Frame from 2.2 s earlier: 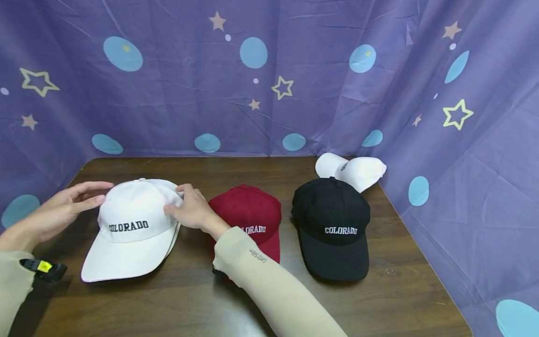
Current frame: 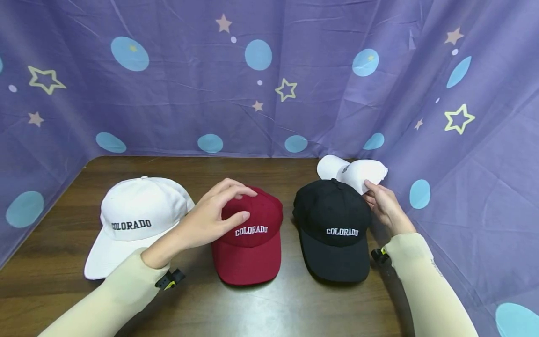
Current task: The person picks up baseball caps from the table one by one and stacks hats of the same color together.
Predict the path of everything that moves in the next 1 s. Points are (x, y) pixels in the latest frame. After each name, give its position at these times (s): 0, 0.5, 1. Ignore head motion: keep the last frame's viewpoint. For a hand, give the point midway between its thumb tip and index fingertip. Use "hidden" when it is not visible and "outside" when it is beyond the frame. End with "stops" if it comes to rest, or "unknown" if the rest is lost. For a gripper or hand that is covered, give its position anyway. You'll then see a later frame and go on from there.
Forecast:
white Colorado baseball cap: (355, 173) (357, 172) (364, 140)
left hand: (246, 206) (242, 204) (227, 192)
right hand: (358, 182) (363, 172) (375, 142)

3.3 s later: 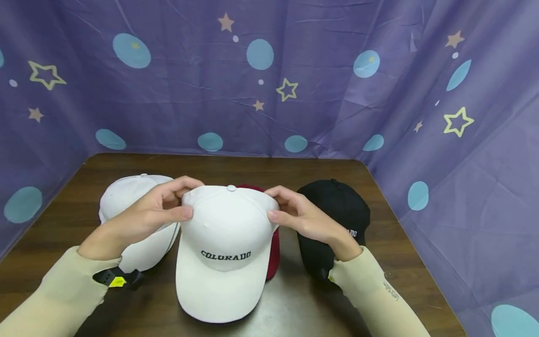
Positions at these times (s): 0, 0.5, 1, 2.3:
white Colorado baseball cap: (227, 248) (174, 227) (133, 224) (125, 231)
left hand: (192, 202) (137, 174) (102, 171) (100, 189)
right hand: (257, 211) (210, 189) (171, 186) (157, 196)

